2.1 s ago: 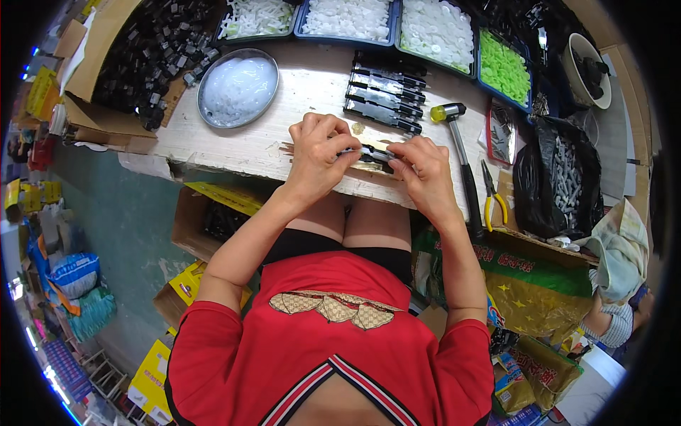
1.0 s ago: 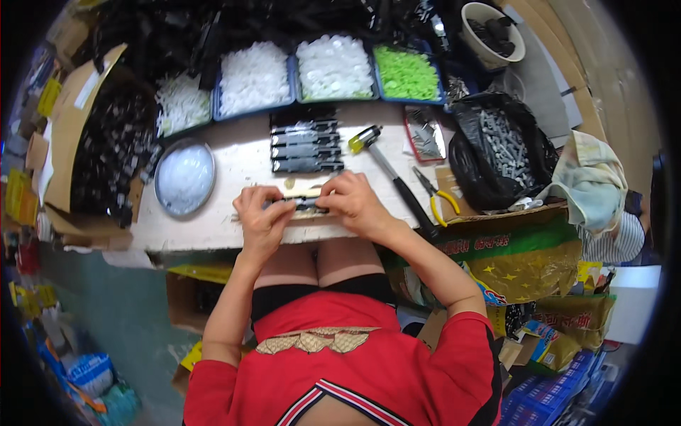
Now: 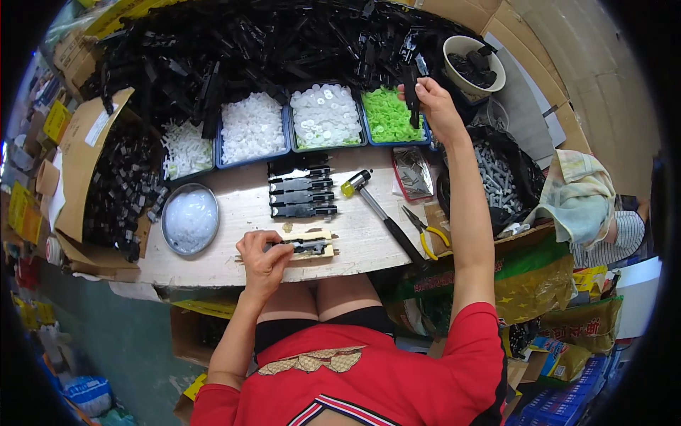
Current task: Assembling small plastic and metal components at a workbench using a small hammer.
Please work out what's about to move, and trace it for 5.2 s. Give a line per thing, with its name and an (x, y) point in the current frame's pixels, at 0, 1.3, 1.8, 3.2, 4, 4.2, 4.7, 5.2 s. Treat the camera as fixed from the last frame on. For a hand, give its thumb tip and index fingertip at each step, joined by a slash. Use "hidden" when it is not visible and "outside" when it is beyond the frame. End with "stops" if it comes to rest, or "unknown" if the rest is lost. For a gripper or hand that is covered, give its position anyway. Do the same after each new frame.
small hammer with yellow tip: (379, 212) (379, 212) (382, 207) (316, 256) (292, 221) (307, 232) (387, 220) (386, 221)
black plastic gearbox housing: (302, 247) (277, 246) (302, 246) (290, 245) (285, 244) (286, 247) (303, 200) hidden
black plastic cover: (412, 96) (277, 242) (301, 240) (287, 241) (284, 239) (285, 244) (302, 197) hidden
left hand: (289, 253)/(290, 248) (269, 251)/(266, 226) (269, 256)/(295, 240) (271, 249)/(279, 212) (301, 271)/(304, 252) (297, 271)/(302, 254) (284, 212)/(287, 199) (284, 168)/(289, 161)
right hand: (415, 85)/(406, 86) (291, 244)/(284, 225) (376, 201)/(376, 193) (309, 246)/(319, 243) (284, 222)/(296, 223) (299, 221)/(308, 220) (382, 203)/(379, 199) (340, 131)/(323, 123)

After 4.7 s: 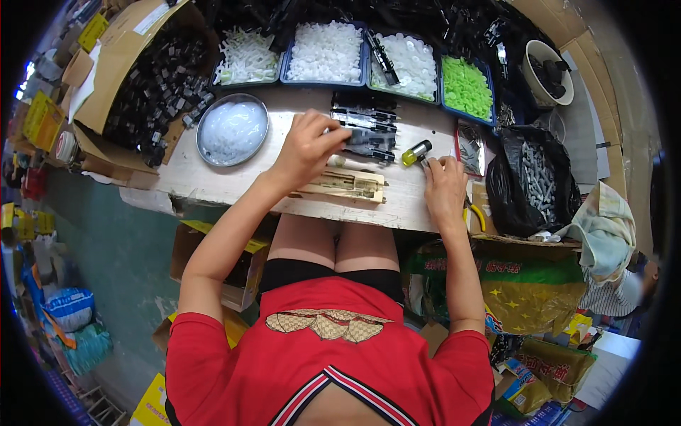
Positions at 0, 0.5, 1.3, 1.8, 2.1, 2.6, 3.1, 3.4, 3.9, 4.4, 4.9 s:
black plastic gearbox housing: (382, 59) (382, 59) (400, 85) (325, 182) (320, 185) (323, 188) (338, 185) (334, 183) (353, 179) stops
small black and silver motor: hidden hidden hidden hidden (168, 155) (273, 158) (312, 175) stops
small white plastic gear: hidden hidden hidden hidden hidden hidden hidden hidden hidden (330, 59) (320, 48)
left hand: (340, 147)/(348, 134) (348, 104)/(356, 99) (184, 138)/(180, 130) (189, 145)/(181, 140) (184, 162)/(180, 152) (276, 168)/(276, 155) (314, 181)/(314, 171) (311, 174)/(308, 172) (324, 97)/(322, 81) (335, 65)/(333, 58) (323, 47)/(322, 45)
right hand: (433, 169)/(432, 165) (411, 87)/(397, 74) (413, 102)/(410, 87) (349, 186)/(336, 168) (333, 194)/(325, 169) (332, 192)/(324, 169) (347, 195)/(343, 171) (347, 193)/(345, 172) (482, 162)/(483, 157) (481, 159)/(479, 154) (481, 153)/(480, 148)

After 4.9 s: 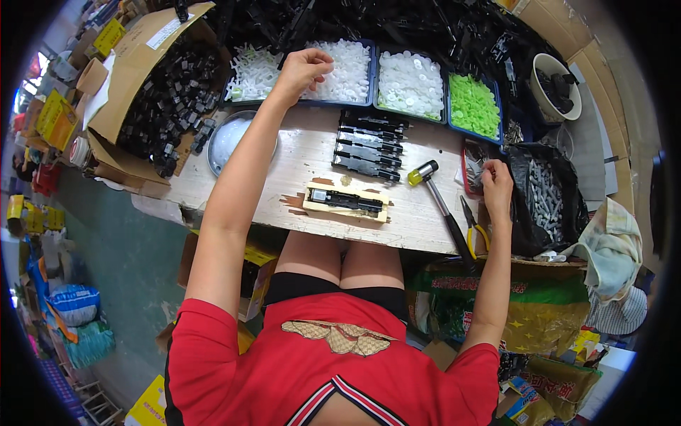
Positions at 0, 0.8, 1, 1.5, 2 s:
small white plastic gear: (329, 67) (356, 183) (363, 199) (357, 203) (359, 205)
thin metal pin: (482, 167) (415, 173) (374, 194) (363, 201) (364, 207)
left hand: (332, 67)/(331, 65) (344, 176)/(352, 171) (350, 195)/(357, 188) (344, 204)/(351, 194) (347, 208)/(355, 195)
right hand: (489, 172)/(488, 167) (428, 176)/(426, 168) (385, 195)/(383, 187) (370, 200)/(368, 194) (369, 200)/(368, 196)

